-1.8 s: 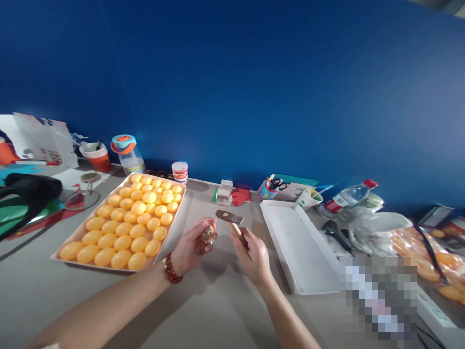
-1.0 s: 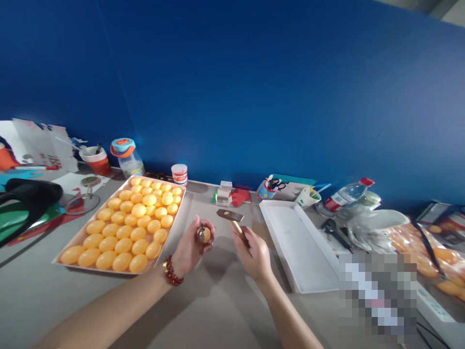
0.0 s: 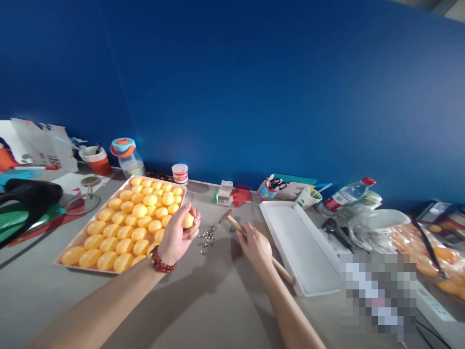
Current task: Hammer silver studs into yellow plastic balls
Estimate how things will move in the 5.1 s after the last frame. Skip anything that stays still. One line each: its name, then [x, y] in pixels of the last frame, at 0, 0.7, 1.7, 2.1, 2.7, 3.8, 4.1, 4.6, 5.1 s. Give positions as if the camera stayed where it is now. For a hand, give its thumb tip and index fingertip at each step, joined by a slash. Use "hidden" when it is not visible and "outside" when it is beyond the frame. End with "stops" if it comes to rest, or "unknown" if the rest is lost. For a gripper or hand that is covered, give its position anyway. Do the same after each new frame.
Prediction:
hammer with wooden handle: [240, 229] [239, 227] [255, 245] stops
yellow ball with silver studs: [187, 220] [212, 225] [223, 233] [220, 228] [212, 224] [202, 216] [216, 225] [218, 229] [220, 232]
left hand: [193, 205]/[194, 216] [208, 217]/[214, 214] [222, 242]/[226, 222] [218, 231]/[221, 216] [212, 223]/[215, 217] [199, 211]/[207, 210] [212, 221]/[215, 214] [220, 236]/[223, 221] [217, 237]/[226, 224]
right hand: [242, 232]/[242, 230] [244, 236]/[238, 225] [225, 243]/[226, 227] [226, 243]/[227, 227] [216, 246]/[213, 247] [222, 239]/[221, 239] [222, 239]/[221, 239] [223, 238]/[222, 237] [230, 238]/[230, 238]

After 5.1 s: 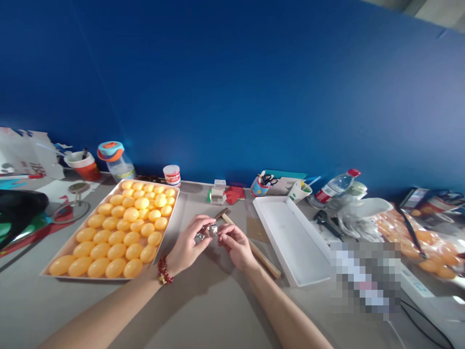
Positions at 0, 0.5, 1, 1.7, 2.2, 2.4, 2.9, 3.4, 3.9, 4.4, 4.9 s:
yellow ball with silver studs: [212, 231] [215, 233] [213, 234] [215, 231] [210, 229] [187, 217] [210, 226] [213, 230] [213, 231] [212, 228] [213, 233]
left hand: [210, 236]/[217, 222] [213, 240]/[216, 220] [209, 240]/[219, 223] [211, 238]/[218, 224] [210, 235]/[212, 221] [183, 209]/[193, 215] [206, 227]/[212, 217] [212, 233]/[215, 222] stops
right hand: [223, 235]/[223, 236] [225, 231]/[225, 231] [221, 235]/[220, 230] [223, 235]/[220, 232] [220, 235]/[221, 231] [221, 231]/[223, 232] [224, 233]/[224, 234] [224, 237]/[223, 237] [223, 238]/[223, 239] [223, 237]/[223, 239] [219, 245]/[219, 244]

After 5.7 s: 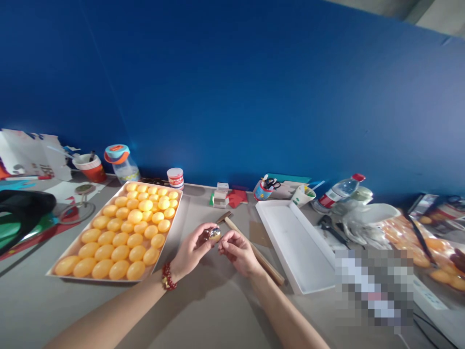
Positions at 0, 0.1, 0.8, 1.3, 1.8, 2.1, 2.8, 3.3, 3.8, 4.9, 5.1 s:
yellow ball with silver studs: [214, 235] [214, 235] [216, 237] [216, 238] [212, 235] [193, 224] [209, 231] [211, 237] [212, 239] stops
left hand: [214, 239]/[216, 226] [214, 240]/[217, 228] [214, 244]/[220, 229] [217, 241]/[219, 229] [214, 240]/[217, 228] [190, 218]/[198, 228] [210, 237]/[211, 223] [213, 242]/[218, 224] [215, 246]/[213, 231] [211, 242]/[215, 230] [209, 238]/[215, 231]
right hand: [224, 244]/[225, 242] [225, 243]/[225, 242] [224, 242]/[224, 244] [225, 242]/[226, 243] [228, 237]/[229, 239] [229, 234]/[231, 237] [226, 239]/[227, 239] [231, 232]/[232, 233] [228, 253]/[225, 251] [230, 258]/[224, 256] [229, 260]/[223, 257]

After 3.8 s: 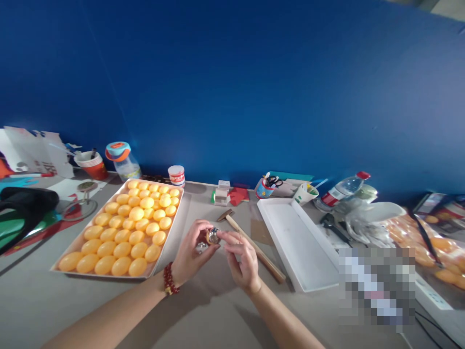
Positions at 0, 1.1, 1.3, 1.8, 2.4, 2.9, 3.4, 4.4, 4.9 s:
yellow ball with silver studs: [213, 237] [216, 238] [216, 238] [216, 236] [214, 235] [214, 233] [213, 232] [214, 226] [219, 236]
left hand: [216, 244]/[214, 228] [211, 240]/[215, 228] [210, 236]/[216, 229] [209, 234]/[215, 227] [205, 234]/[214, 222] [208, 232]/[216, 222] [210, 236]/[213, 221] [213, 232]/[213, 217] [217, 243]/[224, 227]
right hand: [229, 250]/[225, 249] [230, 256]/[225, 254] [230, 258]/[224, 255] [231, 258]/[225, 254] [225, 266]/[217, 262] [226, 266]/[217, 262] [228, 266]/[218, 261] [231, 236]/[231, 235] [226, 243]/[225, 244]

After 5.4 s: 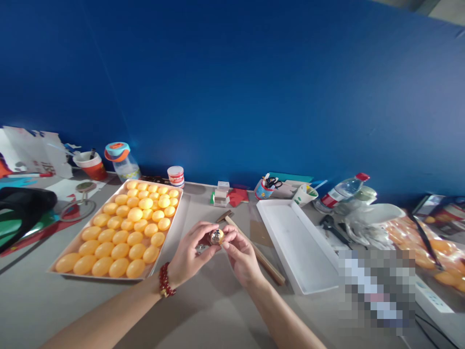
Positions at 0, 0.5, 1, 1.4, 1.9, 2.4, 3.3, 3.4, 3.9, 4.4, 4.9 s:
hammer with wooden handle: [251, 245] [251, 245] [251, 245] [251, 245] [251, 245] [251, 245] [251, 245] [251, 245] [251, 245] [240, 235] [236, 237]
yellow ball with silver studs: [217, 238] [216, 237] [216, 236] [217, 237] [217, 237] [216, 239] [217, 242] [218, 243] [215, 234] [209, 228] [202, 222]
left hand: [217, 245]/[222, 228] [216, 244]/[221, 226] [215, 245]/[223, 228] [215, 244]/[223, 228] [215, 245]/[223, 230] [215, 247]/[222, 233] [216, 250]/[222, 235] [215, 250]/[222, 235] [215, 243]/[219, 227] [209, 234]/[212, 218] [204, 228]/[206, 214]
right hand: [225, 245]/[225, 246] [225, 242]/[225, 244] [224, 242]/[225, 243] [224, 243]/[224, 243] [224, 242]/[224, 244] [224, 242]/[224, 246] [225, 245]/[226, 248] [225, 245]/[225, 250] [238, 232]/[236, 227] [243, 240]/[241, 233] [233, 238]/[227, 236]

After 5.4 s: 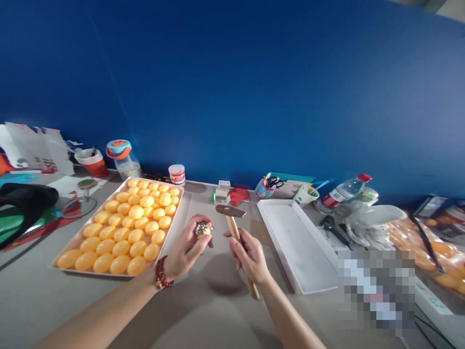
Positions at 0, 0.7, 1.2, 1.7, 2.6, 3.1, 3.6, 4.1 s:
hammer with wooden handle: [236, 236] [234, 237] [227, 241] [223, 240] [234, 227] [239, 229] [250, 246] [250, 246]
yellow ball with silver studs: [203, 230] [200, 230] [197, 225] [196, 225] [198, 230] [192, 224] [194, 226] [204, 236]
left hand: [208, 234]/[211, 222] [206, 232]/[208, 222] [203, 227]/[205, 217] [202, 228]/[205, 216] [195, 222]/[204, 226] [198, 219]/[201, 221] [193, 216]/[203, 222] [206, 234]/[211, 229]
right hand: [232, 237]/[226, 236] [231, 242]/[224, 238] [226, 251]/[219, 247] [224, 251]/[218, 247] [234, 233]/[235, 229] [242, 234]/[241, 232] [216, 241]/[214, 238] [217, 241]/[214, 244]

